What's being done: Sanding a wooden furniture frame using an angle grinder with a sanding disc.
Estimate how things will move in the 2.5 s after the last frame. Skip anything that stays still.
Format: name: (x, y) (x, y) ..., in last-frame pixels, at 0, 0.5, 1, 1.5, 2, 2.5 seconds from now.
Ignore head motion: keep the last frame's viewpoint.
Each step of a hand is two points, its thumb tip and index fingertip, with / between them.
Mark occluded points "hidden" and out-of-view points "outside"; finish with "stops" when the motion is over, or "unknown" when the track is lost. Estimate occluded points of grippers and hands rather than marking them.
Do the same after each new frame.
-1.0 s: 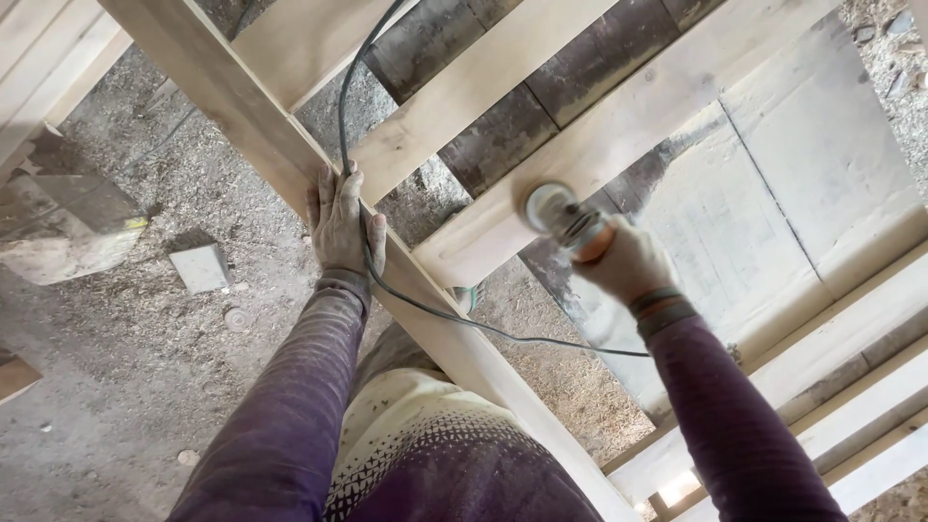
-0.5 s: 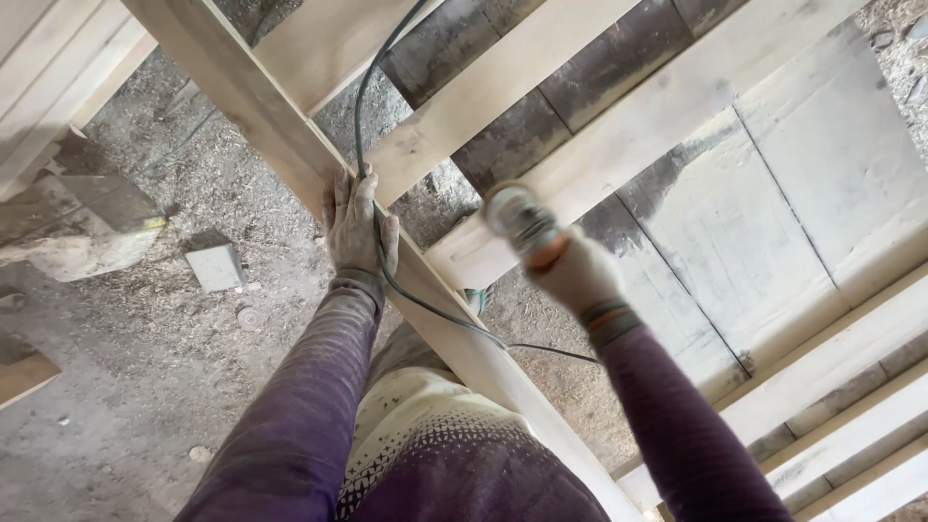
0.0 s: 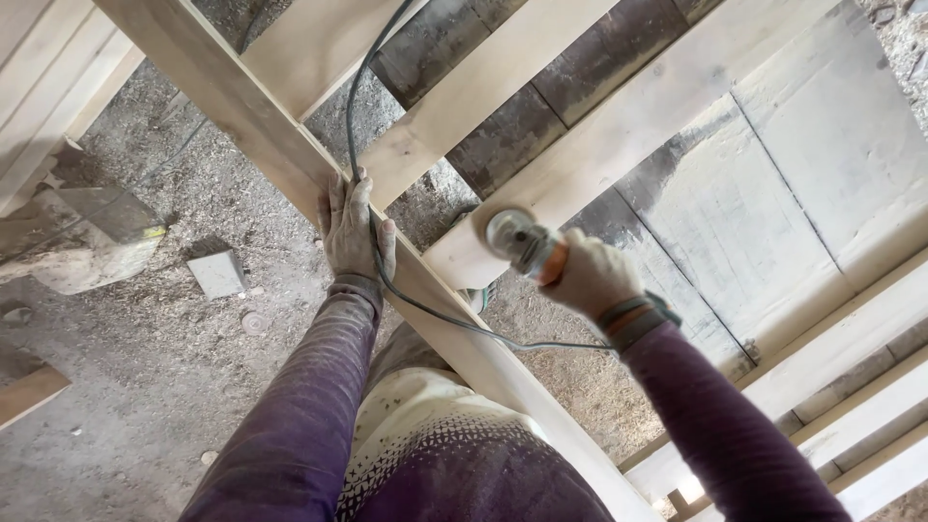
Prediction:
angle grinder with sanding disc: (531, 248) (655, 158) (542, 227) (621, 155) (663, 93) (626, 183)
left hand: (391, 215)/(364, 174) (391, 214)/(365, 173) (391, 217)/(364, 174) (392, 217)/(369, 179) (397, 216)/(374, 177) (426, 211)/(400, 174)
right hand: (548, 272)/(562, 256) (644, 196)/(658, 177) (541, 264)/(553, 243) (614, 192)/(628, 176) (647, 134)/(663, 116) (629, 213)/(637, 196)

